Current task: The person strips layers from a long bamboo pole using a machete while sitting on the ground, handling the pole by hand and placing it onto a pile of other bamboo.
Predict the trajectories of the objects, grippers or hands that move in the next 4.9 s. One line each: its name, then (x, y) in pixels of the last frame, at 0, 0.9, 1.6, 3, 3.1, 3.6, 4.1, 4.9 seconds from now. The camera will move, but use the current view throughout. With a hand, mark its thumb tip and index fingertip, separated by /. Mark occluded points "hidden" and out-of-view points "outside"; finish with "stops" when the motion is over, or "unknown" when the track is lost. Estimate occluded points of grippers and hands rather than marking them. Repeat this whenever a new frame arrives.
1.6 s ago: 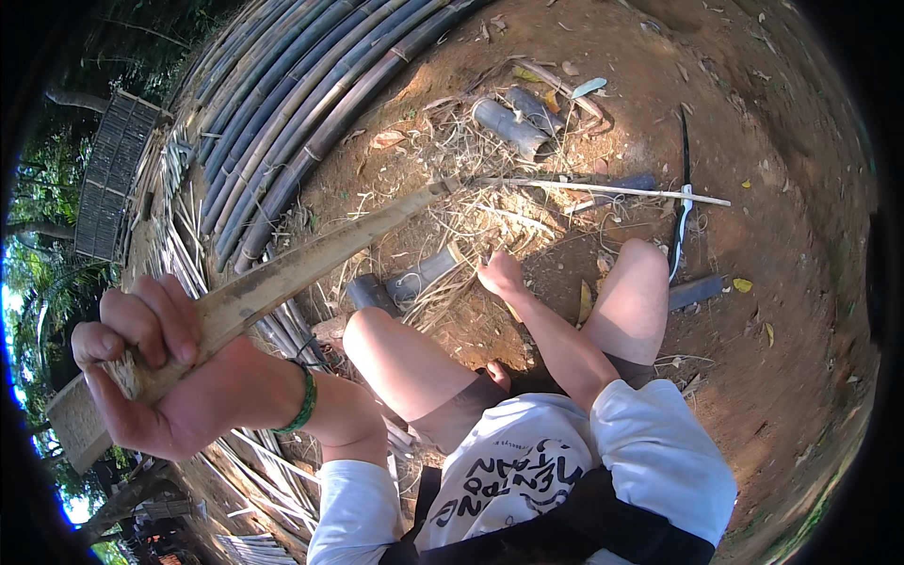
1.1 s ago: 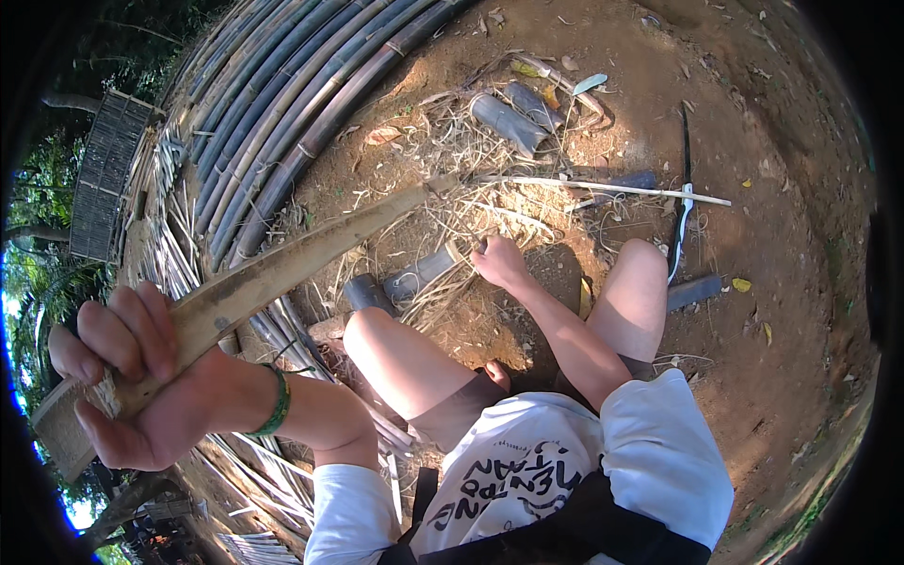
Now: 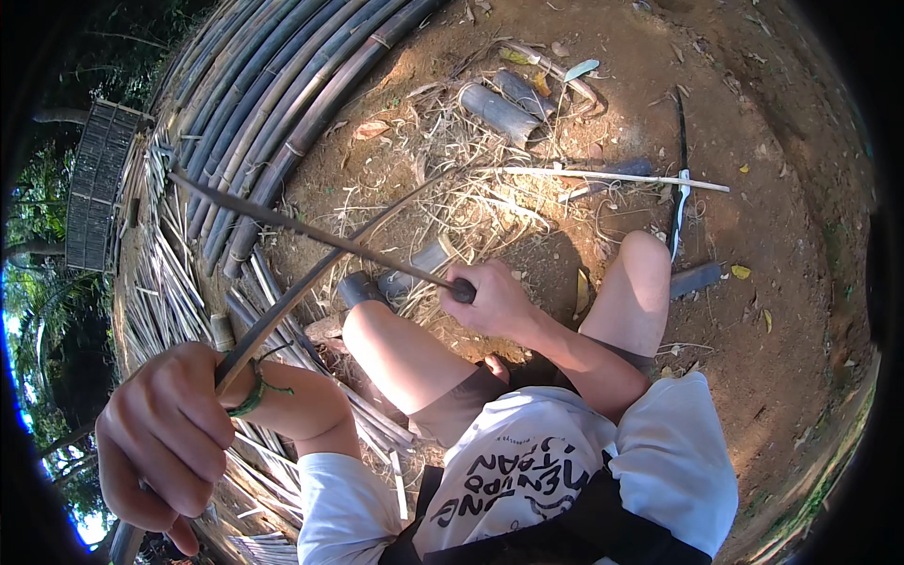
long split bamboo slat: (290, 299) (309, 323) (326, 310) (274, 237) (270, 239) (254, 237) (246, 253) (241, 225)
machete with wooden handle: (339, 243) (395, 218) (473, 226) (403, 186) (405, 187) (454, 206) (433, 199) (470, 200)
left hand: (210, 550)/(175, 508) outside/(219, 529) outside/(226, 524) (65, 396)/(71, 355) (62, 386)/(70, 354) (55, 345)/(67, 331) (66, 355)/(79, 346) (49, 306)/(68, 305)
right hand: (447, 293)/(462, 293) (473, 274)/(478, 273) (496, 257)/(507, 257) (448, 251)/(460, 259) (451, 250)/(461, 256) (472, 245)/(484, 247) (474, 241)/(486, 244) (480, 237)/(492, 239)

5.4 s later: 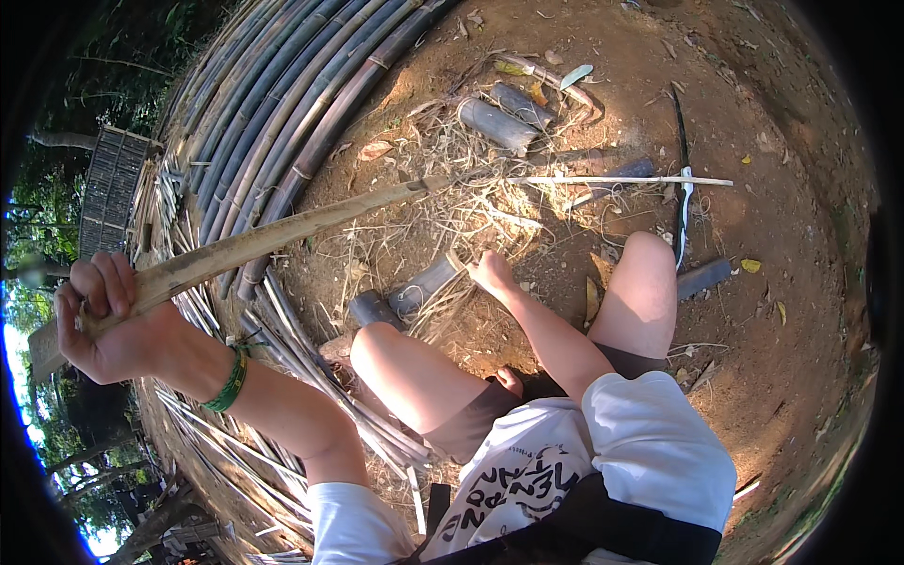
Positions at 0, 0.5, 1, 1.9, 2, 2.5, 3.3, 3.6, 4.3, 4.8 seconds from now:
long split bamboo slat: (247, 247) (238, 236) (223, 250) (218, 338) (226, 323) (244, 322) (260, 298) (259, 281) (269, 234) (263, 210)
machete with wooden handle: (445, 226) (466, 226) (391, 212) (237, 281) (267, 228) (281, 223) (400, 197) (407, 196) (401, 188) (414, 185)
left hand: (64, 300)/(87, 315) (34, 331)/(68, 271) (40, 347)/(80, 288) (135, 518)/(151, 367) (131, 511)/(148, 345) (130, 502)/(144, 339) (107, 483)/(134, 333) (101, 468)/(131, 326) (62, 421)/(108, 281) (43, 374)/(89, 259)
right hand: (471, 262)/(483, 268) (482, 258)/(491, 265) (421, 296)/(438, 307) (377, 361)/(407, 366) (385, 357)/(411, 364) (397, 346)/(421, 351) (441, 257)/(460, 293) (450, 250)/(469, 284) (446, 237)/(462, 274) (452, 225)/(467, 260)

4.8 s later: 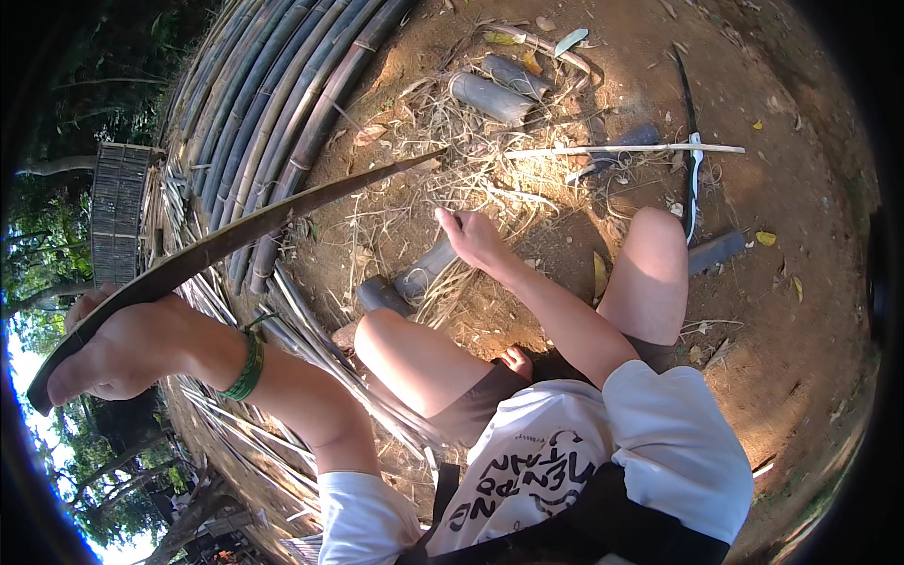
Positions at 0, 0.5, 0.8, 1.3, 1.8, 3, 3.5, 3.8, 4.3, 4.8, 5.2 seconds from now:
long split bamboo slat: (233, 236) (234, 196) (232, 191) (236, 168) (227, 167) (199, 243) (203, 242) (207, 244) (210, 241) (217, 241) (215, 251)
machete with wooden handle: (403, 174) (452, 174) (430, 168) (462, 174) (472, 185) (438, 197) (428, 205) (428, 207) (409, 208) (419, 218) (433, 217)
left hand: (67, 419)/(90, 311) (34, 320)/(60, 269) (45, 279)/(60, 252) (51, 228)/(52, 222) (44, 222)/(67, 219) (66, 375)/(97, 296) (66, 379)/(97, 303) (71, 371)/(98, 309) (66, 363)/(84, 317) (71, 349)/(93, 331) (78, 352)/(102, 339)
right hand: (444, 210)/(465, 244) (456, 200)/(474, 226) (442, 188)/(468, 216) (475, 188)/(492, 216) (477, 194)/(503, 218) (442, 212)/(461, 249) (439, 227)/(455, 256) (437, 221)/(452, 255) (432, 235)/(448, 265) (439, 246)/(455, 271) (459, 248)/(475, 272)

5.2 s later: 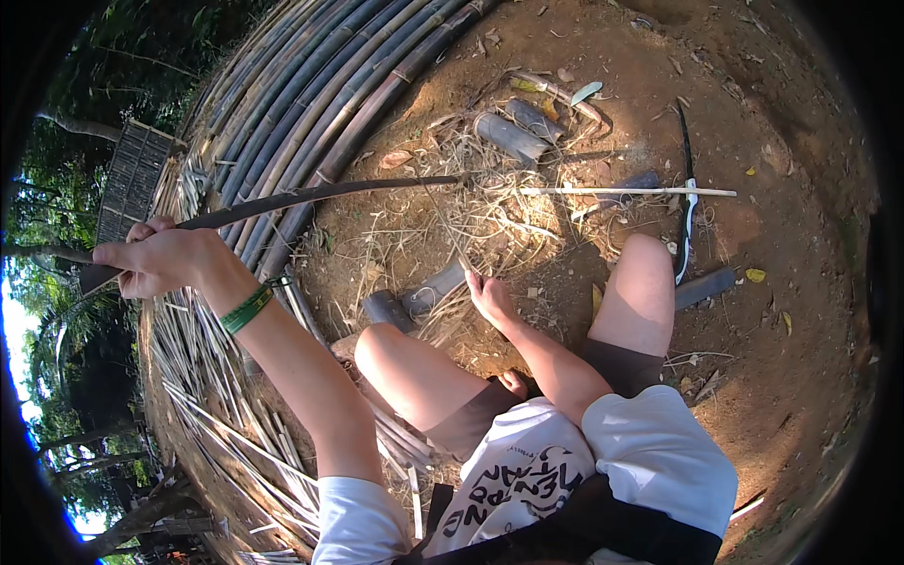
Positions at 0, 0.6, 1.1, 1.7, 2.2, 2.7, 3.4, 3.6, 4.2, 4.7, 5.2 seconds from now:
long split bamboo slat: (264, 205) (246, 185) (406, 56) (481, 78) (233, 228) (237, 181) (255, 176) (259, 175) (255, 162) (248, 156) (251, 169)
machete with wooden handle: (451, 234) (408, 110) outside (615, 73) (546, 182) (381, 190) (468, 223) (423, 200) (502, 231) (511, 239) (485, 230)
left hand: (99, 252)/(124, 256) (105, 241)/(138, 176) (228, 168)/(259, 126) (318, 230)/(352, 200) (144, 254)/(169, 242) (257, 140)/(287, 166) (264, 135)/(292, 167) (265, 129)/(298, 168) (261, 123)/(283, 147) (250, 117)/(274, 149) (256, 127)/(282, 158)
right hand: (472, 265)/(483, 292) (405, 217)/(418, 210) (421, 94)/(452, 101) (554, 38)/(552, 55) (523, 210)/(528, 226) (443, 255)/(451, 294) (478, 241)/(491, 280) (464, 244)/(478, 281) (505, 246)/(517, 277) (512, 250)/(523, 280) (503, 250)/(514, 278)

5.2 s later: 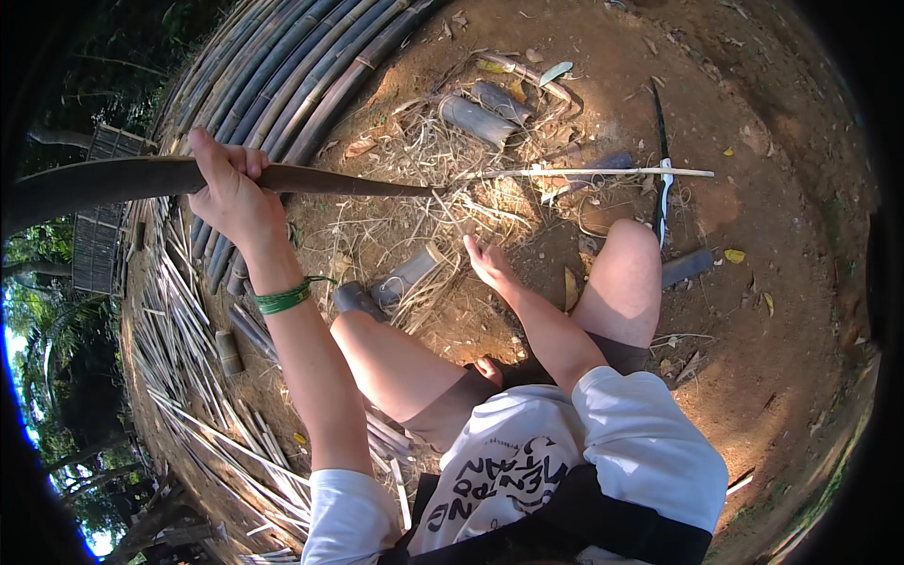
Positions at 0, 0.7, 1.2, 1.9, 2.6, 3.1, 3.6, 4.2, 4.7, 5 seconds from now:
long split bamboo slat: (195, 175) (189, 187) (188, 167) (223, 177) (249, 230) (244, 234) (247, 226) stops
machete with wooden handle: (451, 216) (466, 222) (473, 219) (468, 217) (412, 230) (427, 241) (450, 242) (447, 245) (442, 244) (457, 249)
left hand: (198, 131)/(226, 161) (181, 147)/(205, 163) (185, 132)/(207, 156) (146, 191)/(191, 159) (135, 262)/(176, 237) (136, 269)/(178, 246) (136, 257)/(176, 240) (135, 248)/(172, 235) (128, 256)/(160, 232) (131, 252)/(159, 226)
right hand: (469, 236)/(483, 265) (477, 236)/(492, 259) (477, 237)/(493, 262) (477, 234)/(486, 265) (434, 269)/(446, 299) (445, 268)/(457, 302) (462, 263)/(471, 292) (460, 264)/(468, 287) (455, 262)/(464, 290) (467, 262)/(475, 286)

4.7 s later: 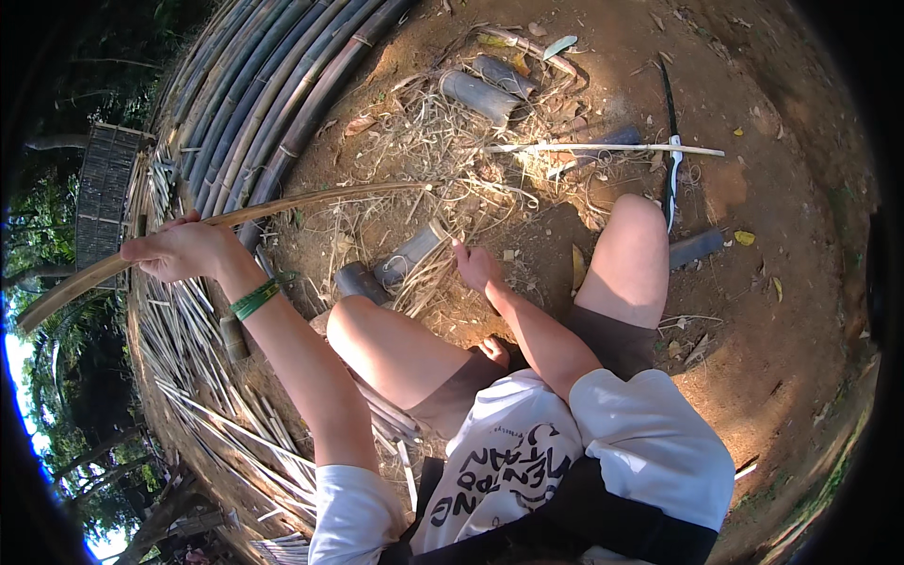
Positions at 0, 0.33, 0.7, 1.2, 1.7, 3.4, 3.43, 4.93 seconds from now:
long split bamboo slat: (233, 218) (230, 213) (223, 188) (157, 259) (189, 309) (256, 286) (255, 288) (204, 229)
machete with wooden handle: (445, 222) (461, 227) (477, 231) (470, 231) (235, 260) (444, 223) (433, 226) (473, 231)
left hand: (117, 255)/(150, 226) (119, 251)/(149, 220) (118, 202)/(143, 195) (52, 312)/(50, 265) (61, 424)/(63, 308) (93, 445)/(100, 379) (96, 446)/(104, 383) (34, 298)/(57, 254)
right hand: (458, 240)/(469, 269) (472, 240)/(480, 264) (481, 250)/(495, 262) (469, 244)/(484, 265) (356, 316)/(382, 319) (455, 235)/(476, 265) (448, 240)/(471, 268) (478, 241)/(492, 272)

